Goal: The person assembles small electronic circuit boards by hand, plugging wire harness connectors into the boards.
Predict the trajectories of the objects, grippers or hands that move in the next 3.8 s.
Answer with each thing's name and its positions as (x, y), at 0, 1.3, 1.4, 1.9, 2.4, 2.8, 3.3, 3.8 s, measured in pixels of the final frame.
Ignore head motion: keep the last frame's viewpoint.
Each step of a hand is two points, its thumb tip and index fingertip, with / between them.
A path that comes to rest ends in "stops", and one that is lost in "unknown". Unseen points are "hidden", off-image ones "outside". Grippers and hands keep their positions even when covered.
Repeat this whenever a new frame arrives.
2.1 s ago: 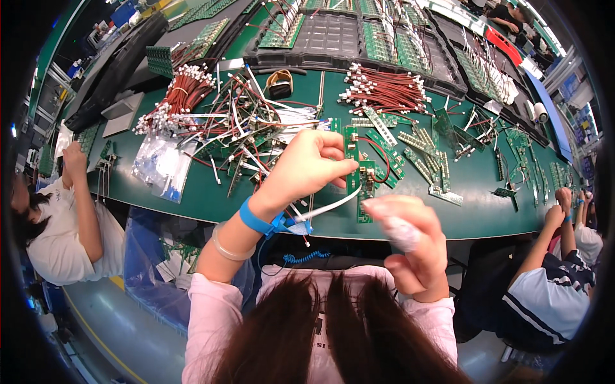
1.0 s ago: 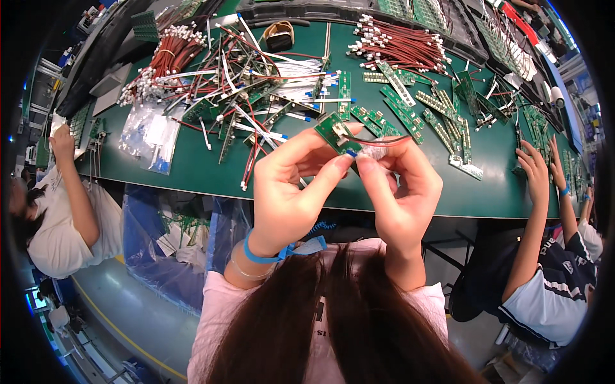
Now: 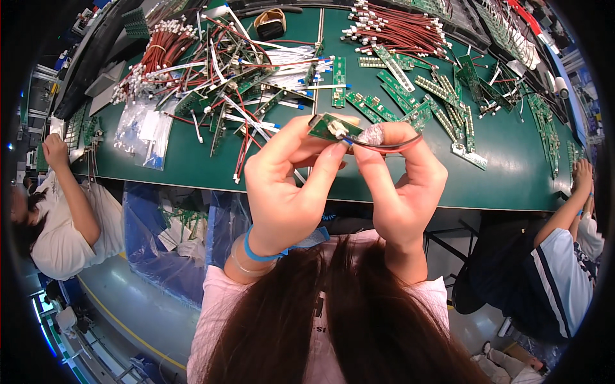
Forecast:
pair of green circuit boards joined by red wire and ribbon cable: (346, 132) (368, 131) (335, 137) (361, 139) (375, 139) (371, 139) (347, 112) (343, 117)
left hand: (339, 147)/(337, 119) (339, 149)/(338, 131) (334, 150)/(333, 131) (334, 146)/(333, 127) (331, 147)/(328, 127) (329, 145)/(329, 123) (330, 128)/(336, 118) (330, 134)/(332, 120)
right hand: (359, 149)/(366, 140) (361, 140)/(367, 141) (359, 140)/(364, 141) (358, 140)/(361, 145) (352, 139)/(354, 143) (351, 145)/(361, 143) (356, 148)/(363, 144) (356, 136)/(362, 129)

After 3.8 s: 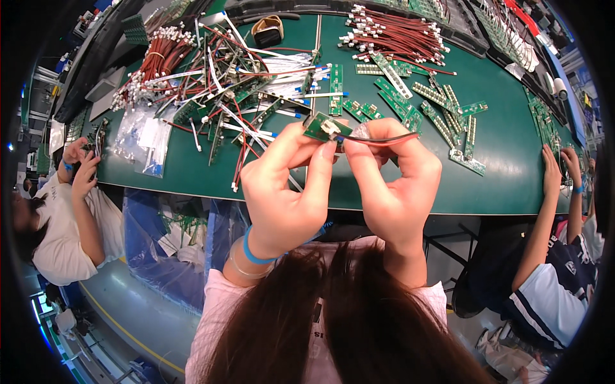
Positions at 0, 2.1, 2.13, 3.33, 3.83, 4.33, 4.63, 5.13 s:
pair of green circuit boards joined by red wire and ribbon cable: (336, 132) (400, 155) (421, 154) (535, 146) stops
green circuit board with red wire and white ribbon cable: hidden hidden hidden hidden (279, 36) outside (410, 181) (410, 195)
left hand: (327, 144)/(329, 130) (376, 150)/(380, 129) (382, 152)/(386, 127) (271, 132)/(279, 112) (197, 80)/(209, 66) (239, 74)/(246, 45) (370, 178)/(399, 155) (380, 196)/(396, 183)
right hand: (354, 145)/(359, 138) (451, 160)/(452, 149) (468, 155)/(468, 147) (325, 52)/(310, 31) (281, 41)/(273, 34) outside (418, 163)/(413, 152) (472, 168)/(457, 147)

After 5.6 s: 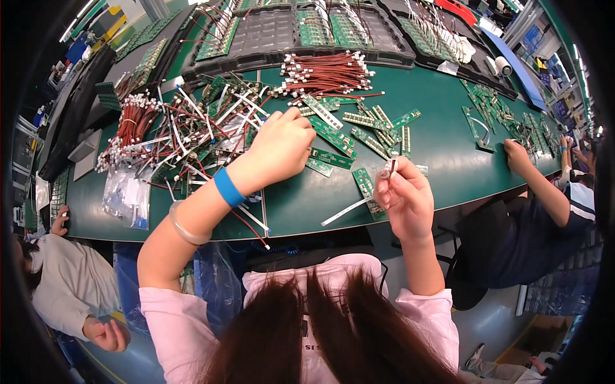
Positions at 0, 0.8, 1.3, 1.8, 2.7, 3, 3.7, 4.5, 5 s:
green circuit board with red wire and white ribbon cable: (369, 194) (317, 204) (320, 195) (317, 201) (311, 216) (321, 185) (292, 185) (292, 201) (299, 191)
narrow green circuit board with white socket: (313, 164) (309, 180) (302, 178) (298, 178) (299, 175) (289, 165) (201, 163) (265, 177) (284, 179)
left hand: (303, 148)/(308, 139) (304, 184)/(308, 168) (292, 192)/(301, 165) (299, 197)/(292, 150) (301, 194)/(301, 191) (286, 183)/(292, 158) (204, 163)/(205, 145) (266, 171)/(264, 169) (290, 186)/(285, 186)
right hand: (394, 174)/(388, 167) (328, 184)/(334, 180) (324, 182)/(334, 189) (317, 180)/(329, 181) (317, 181)/(314, 178) (345, 156)/(342, 133) (310, 198)/(305, 188) (311, 208)/(308, 175) (279, 231)/(266, 223)

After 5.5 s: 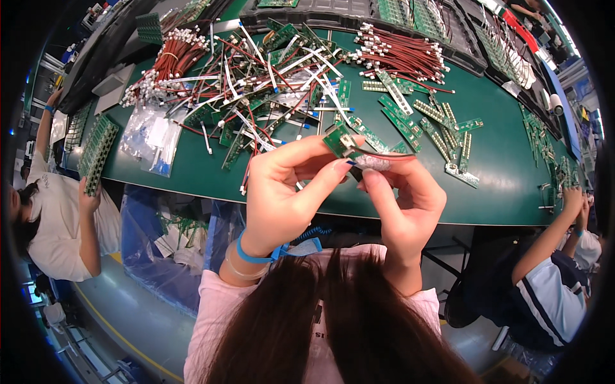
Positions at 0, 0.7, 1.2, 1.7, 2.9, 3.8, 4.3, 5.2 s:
green circuit board with red wire and white ribbon cable: (396, 152) (429, 151) (433, 150) (401, 159) (354, 184) (527, 180) stops
narrow green circuit board with white socket: (344, 146) (345, 147) (348, 145) (354, 146) (322, 117) (464, 131) (521, 146) (521, 146)
narrow green circuit board with white socket: hidden hidden hidden hidden hidden hidden (424, 112) (352, 206)
left hand: (341, 164)/(352, 138) (351, 160)/(354, 137) (349, 159)/(352, 139) (343, 160)/(347, 140) (317, 126)/(318, 120) (353, 146)/(361, 126) (384, 159)/(399, 131) (349, 207)/(368, 181)
right hand: (366, 173)/(370, 161) (370, 166)/(376, 157) (368, 164)/(375, 155) (367, 159)/(372, 152) (377, 182)/(391, 142) (483, 120)/(487, 113) (449, 134)/(455, 121) (350, 73)/(323, 55)

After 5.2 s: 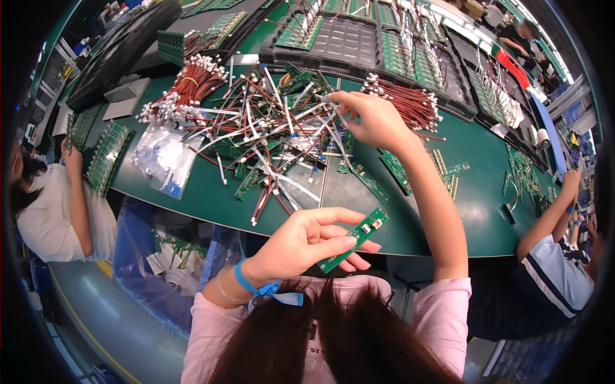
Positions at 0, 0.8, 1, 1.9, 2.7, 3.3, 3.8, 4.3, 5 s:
narrow green circuit board with white socket: (354, 240) (253, 185) (250, 165) (261, 138) (355, 212) (362, 215) (364, 215) (368, 228) (361, 225)
green circuit board with red wire and white ribbon cable: hidden (292, 130) (301, 123) (389, 86) (380, 256) (374, 239) (382, 223) (378, 235) (388, 202)
left hand: (352, 241)/(368, 220) (252, 191)/(253, 164) (248, 169)/(248, 140) (261, 142)/(261, 110) (348, 226)/(354, 199) (342, 232)/(360, 202) (352, 237)/(360, 204) (363, 248)/(368, 212) (361, 234)/(364, 207)
right hand: (356, 121)/(334, 102) (282, 58)/(277, 60) (316, 37)/(308, 40) outside (396, 202)/(383, 221) (383, 220)/(389, 218) (389, 226)/(392, 223) (389, 230)/(392, 228) (379, 229)/(382, 218)

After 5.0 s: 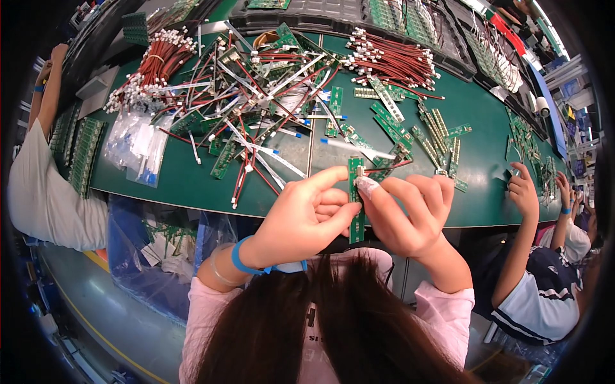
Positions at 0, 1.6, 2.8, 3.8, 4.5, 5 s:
narrow green circuit board with white socket: (357, 198) (286, 159) (361, 147) (354, 148) (355, 149) (354, 154)
green circuit board with red wire and white ribbon cable: (386, 170) (417, 242) (386, 174) (376, 170) (393, 162) (399, 147)
left hand: (357, 208)/(359, 177) (290, 170)/(300, 151) (363, 158)/(351, 160) (356, 163)/(348, 162) (357, 172)/(360, 151) (359, 169)/(360, 148)
right hand: (377, 201)/(381, 189) (426, 235)/(403, 249) (348, 253)/(331, 241) (341, 221)/(337, 212) (374, 180)/(381, 176) (371, 175)/(380, 173)

